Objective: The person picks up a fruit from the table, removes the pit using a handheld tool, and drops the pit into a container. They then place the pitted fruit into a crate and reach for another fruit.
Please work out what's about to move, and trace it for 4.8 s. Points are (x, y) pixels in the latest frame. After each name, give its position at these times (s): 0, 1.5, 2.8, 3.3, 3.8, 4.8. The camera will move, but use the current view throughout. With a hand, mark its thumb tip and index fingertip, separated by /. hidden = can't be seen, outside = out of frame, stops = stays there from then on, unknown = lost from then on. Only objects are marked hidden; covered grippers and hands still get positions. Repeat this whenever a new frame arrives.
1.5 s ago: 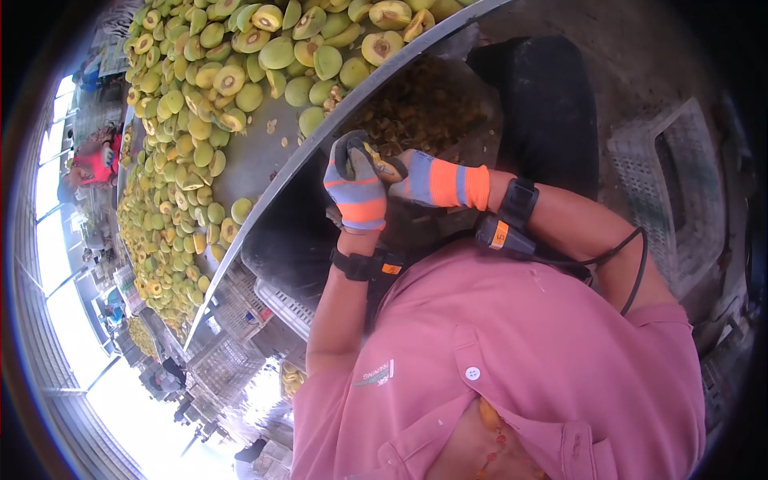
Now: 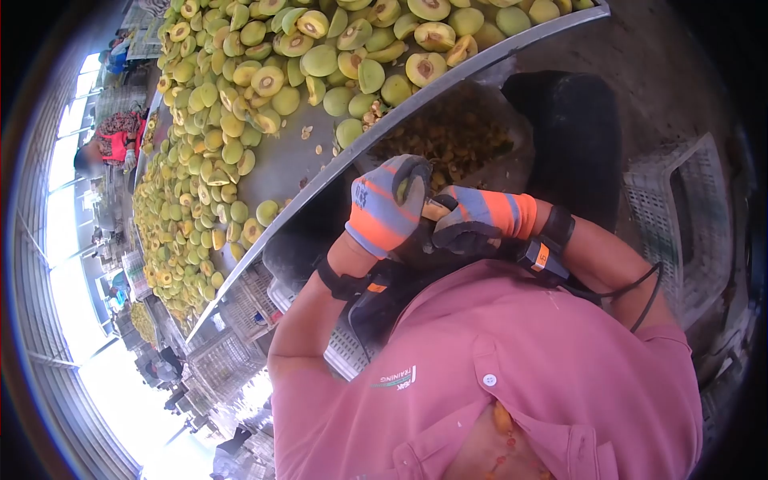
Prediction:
handheld pitting tool: (434, 210) (427, 180) (425, 150) (418, 164) (426, 169) (431, 173)
green peach half: hidden hidden (389, 151) (395, 155) (398, 161) (406, 166)
left hand: (413, 176)/(423, 170) (273, 275)/(266, 272) (403, 153)/(390, 128) (388, 144)/(398, 133) (403, 154)/(403, 132) (406, 162)/(410, 138)
right hand: (441, 243)/(444, 248) (418, 203)/(425, 208) (414, 178)/(419, 184) (414, 187)/(417, 186) (416, 188)/(419, 186) (422, 195)/(422, 192)

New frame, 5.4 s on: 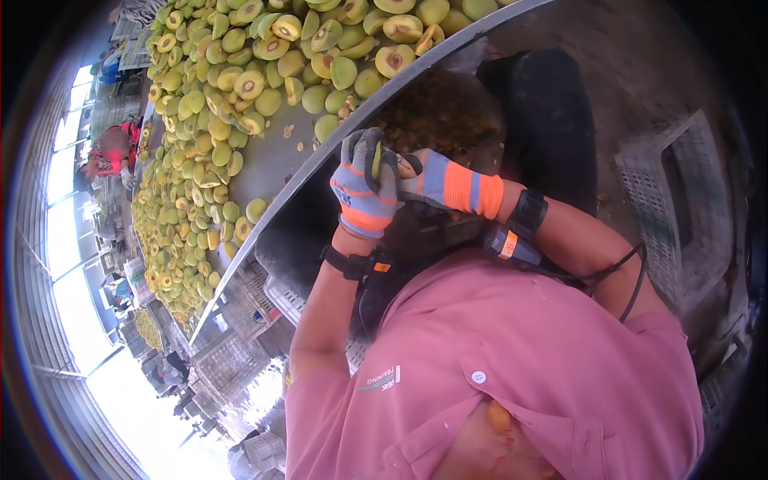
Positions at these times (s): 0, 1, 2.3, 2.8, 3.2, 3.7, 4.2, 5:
handheld pitting tool: (406, 167) (407, 162) (408, 183) (438, 189) (437, 153) (410, 156) (418, 148) (416, 141)
green peach half: (377, 161) (379, 141) (380, 158) (307, 219) (271, 254) (242, 284) hidden hidden
green peach half: (326, 128) (326, 128) (326, 128) (326, 128) (326, 128) (326, 128) (326, 128) (293, 118)
peach pit: hidden hidden hidden hidden (423, 138) (399, 142) (409, 135) (407, 126)
left hand: (377, 152)/(378, 131) (390, 128)/(391, 125) (390, 152)/(401, 136) (379, 193)/(385, 179) (377, 164)/(388, 163) (235, 284)/(230, 278) (278, 276)/(277, 274) (313, 145)/(294, 131)
right hand: (393, 187)/(392, 187) (398, 184)/(404, 193) (409, 217)/(395, 220) (440, 211)/(421, 208) (446, 182)/(432, 181) (400, 172)/(390, 175) (409, 167)/(404, 169) (410, 165)/(399, 169)

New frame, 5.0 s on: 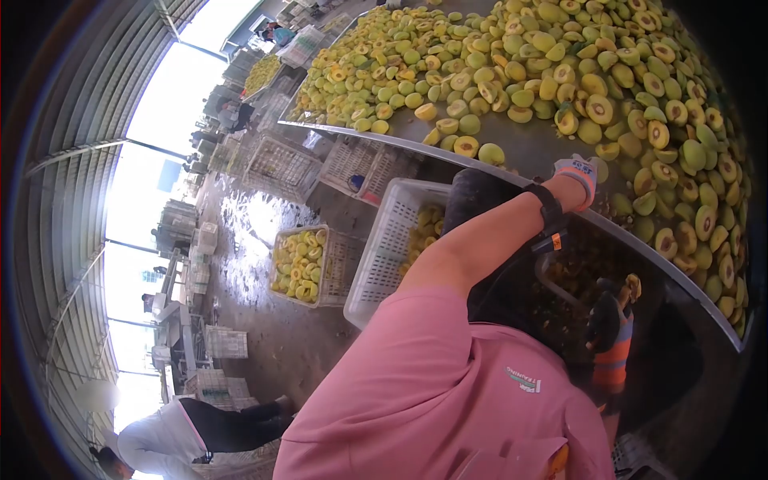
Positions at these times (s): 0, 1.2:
green peach half: (598, 170) (618, 265)
left hand: (585, 200)/(586, 174) (623, 279)/(633, 272)

